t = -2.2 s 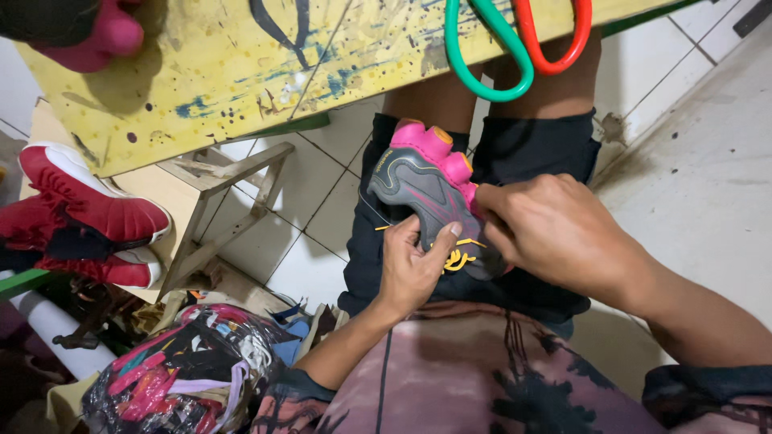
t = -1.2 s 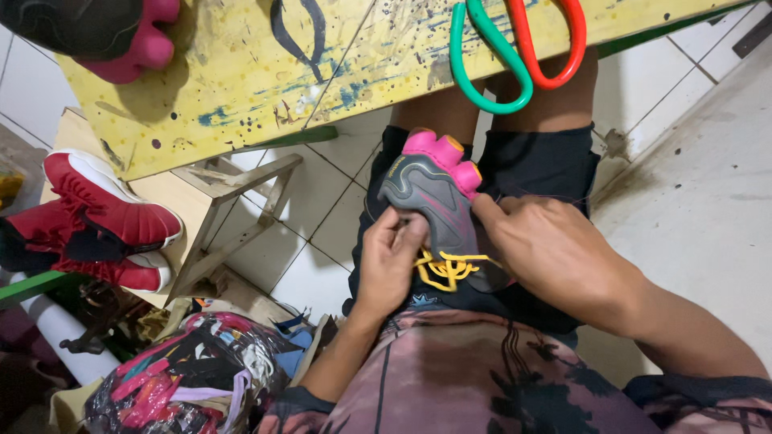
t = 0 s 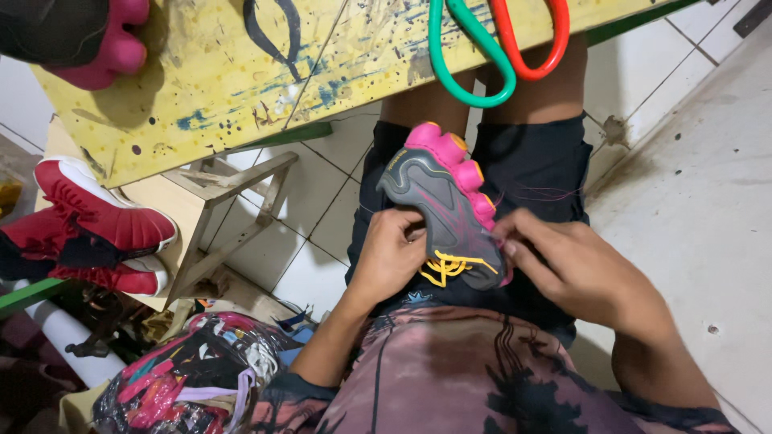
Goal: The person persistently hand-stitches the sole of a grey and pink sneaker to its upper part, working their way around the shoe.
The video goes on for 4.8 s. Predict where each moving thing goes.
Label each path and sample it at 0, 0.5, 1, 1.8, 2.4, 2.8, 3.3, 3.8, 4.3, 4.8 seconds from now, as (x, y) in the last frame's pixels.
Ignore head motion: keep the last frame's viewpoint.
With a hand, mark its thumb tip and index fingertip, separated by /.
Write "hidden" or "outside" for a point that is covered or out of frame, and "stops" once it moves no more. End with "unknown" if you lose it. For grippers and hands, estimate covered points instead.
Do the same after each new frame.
grey and pink sneaker with yellow laces: (443, 206) (443, 206) (440, 206) (436, 207) (434, 210) (440, 207) (442, 202) (450, 208) (452, 209) (429, 218)
stitching awl: hidden (499, 227) (495, 224) hidden hidden hidden hidden (522, 225) (528, 230) hidden
pink thread: (539, 193) (539, 193) (539, 193) (539, 193) (539, 193) (539, 193) (539, 193) (543, 194) (538, 196) (569, 196)
left hand: (440, 230)/(424, 245) (434, 235)/(404, 241) (428, 239)/(409, 246) (442, 240)/(439, 246) (395, 218)/(406, 223) (447, 226)/(440, 241) (444, 227)/(448, 237) (440, 231)/(438, 246) (440, 235)/(431, 243) (423, 253)/(404, 267)
right hand: (509, 246)/(500, 246) (502, 237)/(494, 225) (502, 236)/(494, 223) (474, 235)/(483, 216) (496, 242)/(493, 229) (504, 233)/(497, 219) (501, 234)/(488, 218) (547, 228)/(542, 234) (542, 234)/(542, 245) (495, 225)/(475, 199)

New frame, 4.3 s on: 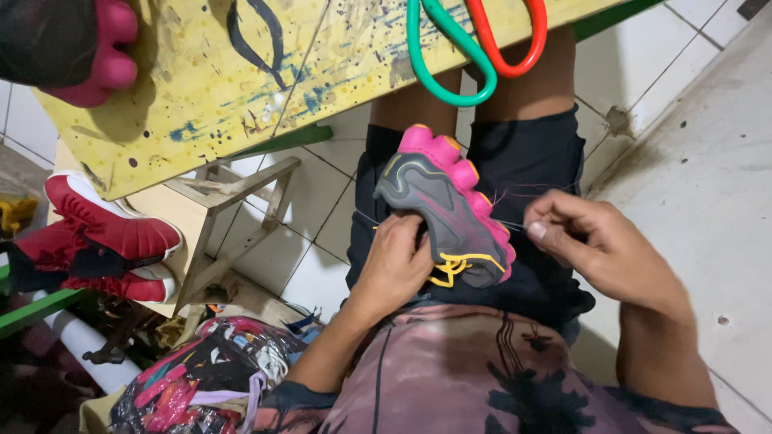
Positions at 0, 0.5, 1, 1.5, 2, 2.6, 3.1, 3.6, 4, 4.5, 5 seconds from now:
grey and pink sneaker with yellow laces: (443, 207) (421, 217) (422, 221) (416, 219) (415, 223) (423, 216) (421, 213) (425, 218) (423, 216) (418, 216) (416, 214)
pink thread: (519, 190) (545, 189) (517, 213) (535, 179) (535, 179) (535, 179) (535, 179) (531, 186) stops
left hand: (431, 233)/(423, 242) (415, 252)/(397, 267) (409, 241)/(402, 255) (390, 239)/(379, 258) (392, 230)/(414, 220) (429, 244)/(439, 229) (423, 233)/(435, 222) (430, 253)/(437, 237) (427, 247)/(441, 238) (428, 246)/(441, 240) (429, 240)/(438, 242)
right hand: (530, 228)/(531, 239) (484, 221)/(462, 197) (604, 193)/(566, 211) (454, 253)/(490, 232) (457, 254)/(488, 264) (466, 253)/(489, 236) (462, 243)/(487, 233) (600, 140)/(621, 152) (509, 236)/(489, 213) (490, 238)/(468, 226) (484, 238)/(467, 227)

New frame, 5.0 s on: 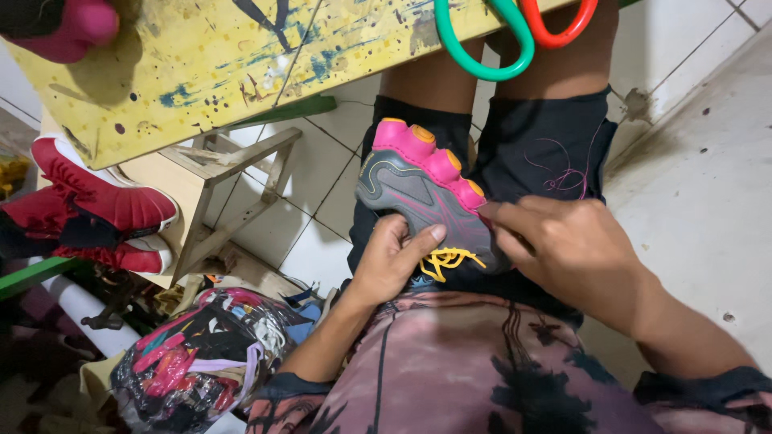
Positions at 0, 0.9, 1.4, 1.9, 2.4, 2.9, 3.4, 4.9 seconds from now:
pink thread: (564, 177) (564, 177) (564, 177) (564, 177) (564, 177) (568, 171) (566, 167) (528, 201)
left hand: (442, 227)/(450, 229) (415, 235)/(397, 251) (391, 212)/(398, 202) (441, 221)/(447, 215) (443, 222)/(450, 212) (430, 228)/(439, 233) (432, 232)/(427, 241) (414, 225)/(420, 228)
right hand: (500, 227)/(483, 215) (477, 219)/(494, 219) (507, 235)/(474, 201) (496, 227)/(487, 205) (486, 198)/(524, 213) (530, 217)/(529, 229) (560, 268)/(535, 163) (606, 166)/(610, 140)

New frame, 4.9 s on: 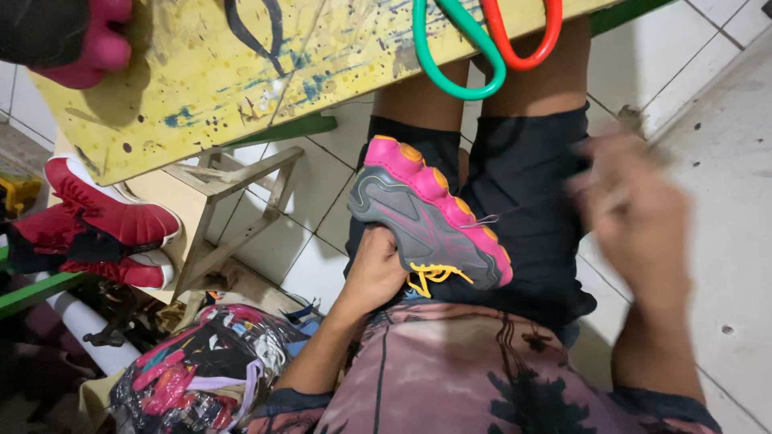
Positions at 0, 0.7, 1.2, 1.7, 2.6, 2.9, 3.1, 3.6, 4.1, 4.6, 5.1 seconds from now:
pink thread: (513, 212) hidden hidden hidden (535, 180) (537, 187) stops
left hand: (406, 238)/(411, 240) (401, 231)/(407, 268) (439, 239)/(451, 231) (447, 230)/(455, 243) (434, 243)/(439, 257) (434, 242)/(440, 254) (432, 241)/(436, 256) (435, 243)/(445, 253) (448, 250)/(449, 250) (379, 226)/(390, 209) (409, 261)/(403, 263)
right hand: (585, 178)/(586, 153) (477, 246)/(536, 246) (483, 239)/(501, 223) (478, 235)/(504, 230) (577, 194)/(566, 157) (496, 243)/(479, 230) (493, 240)/(477, 230) (494, 240)/(477, 232) (484, 238)/(484, 229) (472, 238)/(481, 233) (470, 248)/(483, 248)

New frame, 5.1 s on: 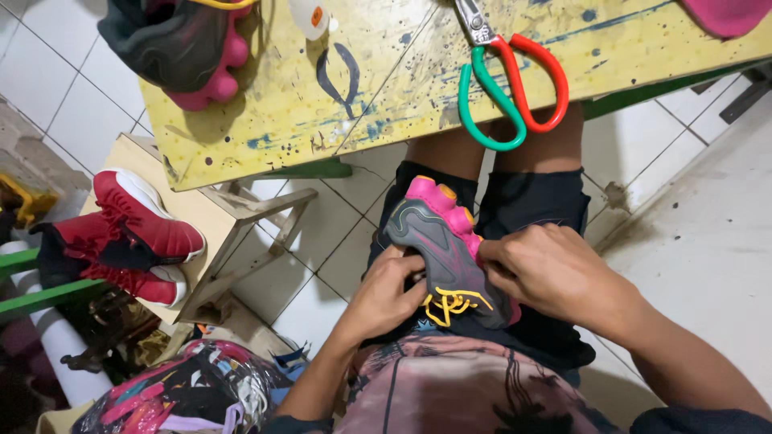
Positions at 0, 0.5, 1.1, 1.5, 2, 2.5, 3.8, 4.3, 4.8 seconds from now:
stitching awl: hidden hidden hidden hidden hidden (532, 299) (528, 267) hidden hidden
pink thread: (549, 222) (549, 222) (549, 222) (531, 230) (543, 223) (551, 220) (548, 225) (543, 264) (563, 255)
left hand: (434, 283)/(428, 285) (422, 252)/(434, 241) (439, 264)/(446, 281) (446, 251)/(457, 266) (443, 253)/(441, 284) (437, 260)/(431, 289) (432, 270)/(432, 294) (430, 264)/(432, 293) (405, 260)/(407, 265)
right hand: (491, 272)/(502, 274) (497, 271)/(503, 274) (508, 269)/(497, 262) (545, 261)/(536, 255) (519, 259)/(511, 266) (521, 268)/(517, 279) (499, 252)/(486, 238) (613, 277)/(595, 292) (492, 282)/(518, 271)

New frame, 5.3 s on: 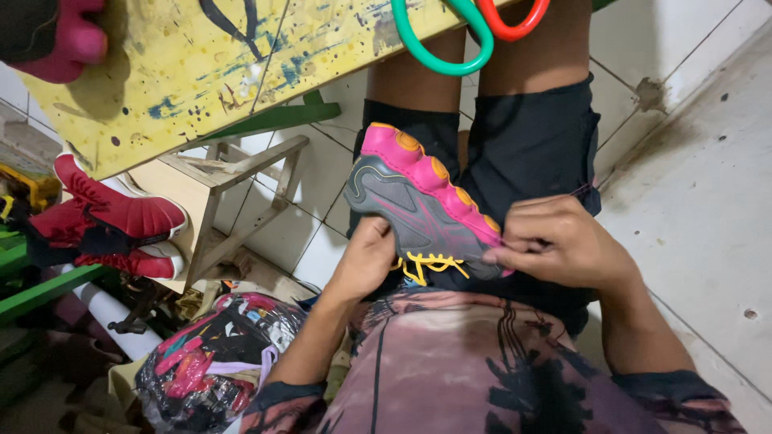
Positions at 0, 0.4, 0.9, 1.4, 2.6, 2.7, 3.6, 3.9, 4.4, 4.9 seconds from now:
grey and pink sneaker with yellow laces: (421, 205) (423, 203) (424, 202) (425, 201) (423, 204) (424, 204) (406, 214) (403, 216) (416, 211) (417, 206)
stitching awl: hidden hidden hidden (616, 178) (527, 239) (527, 239) hidden hidden hidden (503, 203)
pink thread: (584, 189) (584, 189) (584, 189) (515, 153) (526, 155) stops
left hand: (418, 217)/(435, 220) (425, 234)/(435, 238) (429, 224)/(441, 234) (430, 239)/(451, 232) (426, 239)/(448, 234) (426, 240)/(448, 233) (424, 232)/(425, 254) (419, 241)/(419, 261) (426, 238)/(429, 253) (419, 236)/(437, 218)
right hand: (482, 252)/(536, 258) (477, 236)/(493, 214) (475, 233)/(496, 224) (588, 142)/(602, 157) (496, 229)/(475, 221) (497, 230)/(477, 224) (463, 236)/(480, 237) (453, 240)/(472, 234) (490, 234)/(468, 217) (508, 226)/(521, 206)

